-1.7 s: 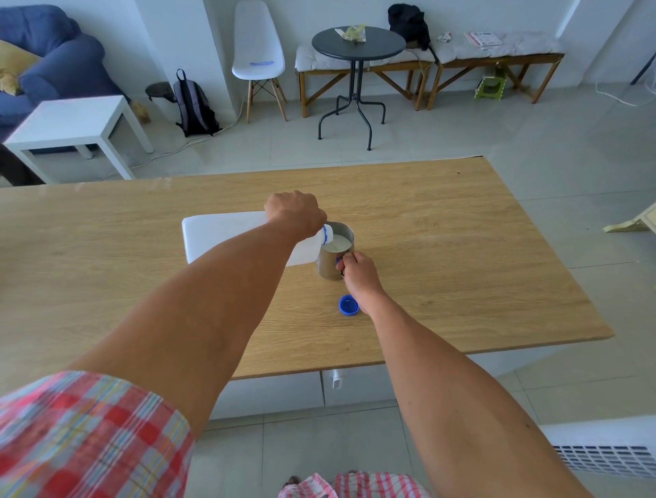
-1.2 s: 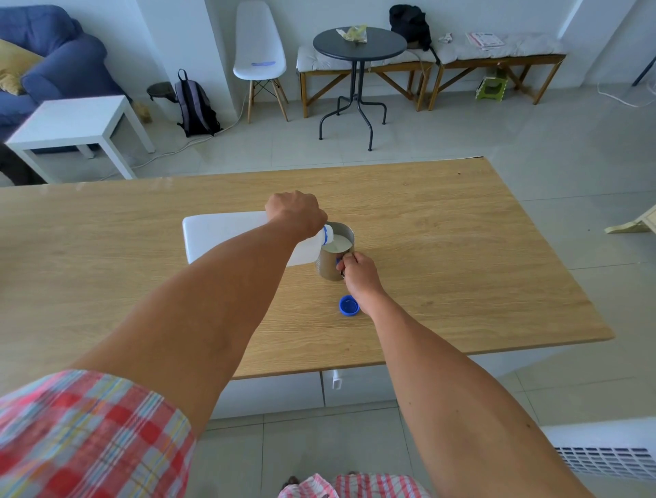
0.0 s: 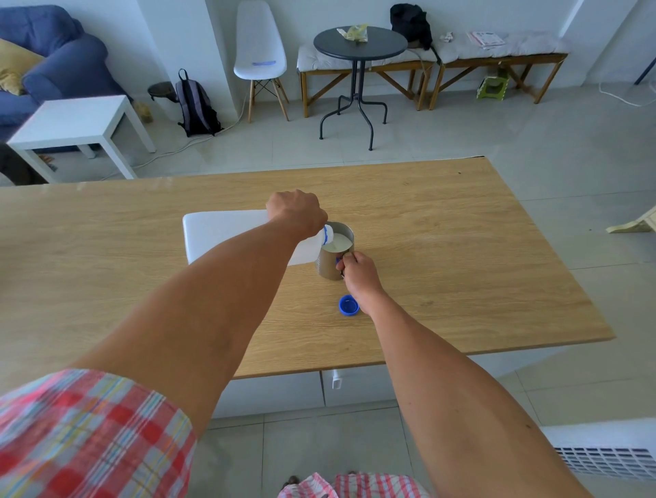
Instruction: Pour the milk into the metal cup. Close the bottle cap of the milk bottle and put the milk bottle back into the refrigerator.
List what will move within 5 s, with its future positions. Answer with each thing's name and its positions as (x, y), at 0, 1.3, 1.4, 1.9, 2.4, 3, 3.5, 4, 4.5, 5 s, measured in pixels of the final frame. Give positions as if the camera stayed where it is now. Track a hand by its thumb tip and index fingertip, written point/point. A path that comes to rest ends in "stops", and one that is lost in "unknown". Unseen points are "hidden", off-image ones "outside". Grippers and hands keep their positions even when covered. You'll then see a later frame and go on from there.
white plastic milk bottle: (247, 233) (272, 254) (274, 254) (277, 261) (275, 261) (278, 263) (277, 262) (275, 263) (272, 260) (278, 262)
blue bottle cap: (350, 305) (347, 302) (345, 306) (312, 220) (260, 212) (256, 222) (257, 213) (260, 212) (259, 206) (264, 203)
left hand: (309, 210)/(301, 224) (247, 209)/(243, 230) (246, 217)/(243, 236) (241, 242)/(245, 261) (242, 247)/(244, 266) (244, 250)/(243, 266) (242, 251)/(245, 267) (242, 249)/(245, 268) (237, 246)/(250, 261) (233, 249)/(246, 265)
right hand: (349, 258)/(341, 269) (331, 309)/(346, 294) (332, 314)/(343, 300) (303, 226)/(320, 219) (267, 227)/(249, 194) (236, 205)/(278, 203) (257, 222)/(279, 212) (248, 217)/(269, 214) (315, 259)/(304, 265) (292, 261)/(283, 268)

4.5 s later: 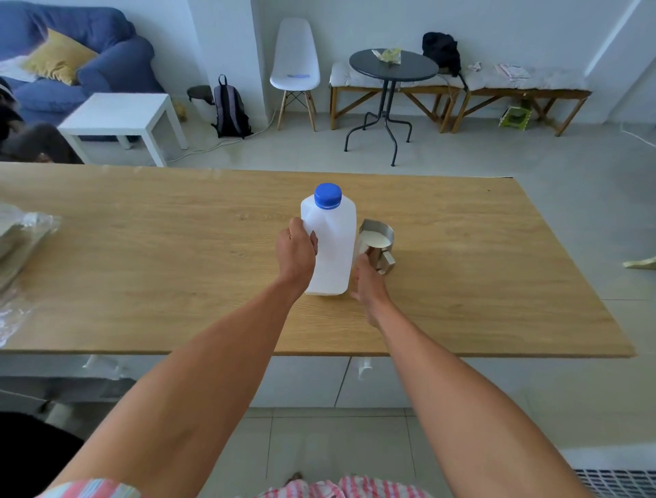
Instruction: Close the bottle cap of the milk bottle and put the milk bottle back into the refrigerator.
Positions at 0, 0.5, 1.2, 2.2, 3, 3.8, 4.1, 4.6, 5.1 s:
white plastic milk bottle: (330, 244) (333, 248) (265, 284) hidden hidden hidden hidden hidden hidden
blue bottle cap: (328, 194) (330, 193) (236, 233) hidden hidden hidden hidden hidden hidden
left hand: (301, 229)/(310, 243) (299, 230)/(310, 246) (227, 287)/(241, 302) unknown
right hand: (362, 250)/(348, 257) (341, 250)/(330, 257) (288, 284)/(276, 301) outside unknown

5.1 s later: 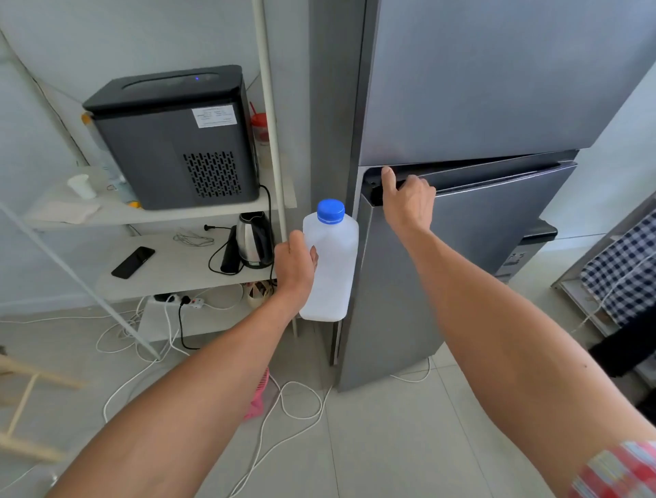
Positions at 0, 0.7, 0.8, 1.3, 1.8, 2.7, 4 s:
white plastic milk bottle: (330, 265) (391, 310) (406, 316) (452, 322) (474, 343) (446, 324) hidden
blue bottle cap: (330, 211) (384, 262) (394, 266) (436, 284) (483, 312) (462, 296) hidden
gray refrigerator door: (441, 282) (478, 339) (492, 350) (540, 344) (546, 350) (485, 336) (453, 272)
left hand: (305, 243)/(297, 255) (362, 283)/(371, 296) (373, 289)/(383, 301) (421, 303)/(430, 312) (450, 320)/(461, 328) (447, 271)/(455, 291) (386, 199)/(355, 184)
right hand: (391, 168)/(395, 197) (536, 269)/(541, 265) (565, 283)/(562, 285) (635, 305)/(630, 289) (646, 307)/(644, 291) (571, 284)/(558, 261) (421, 208)/(429, 177)

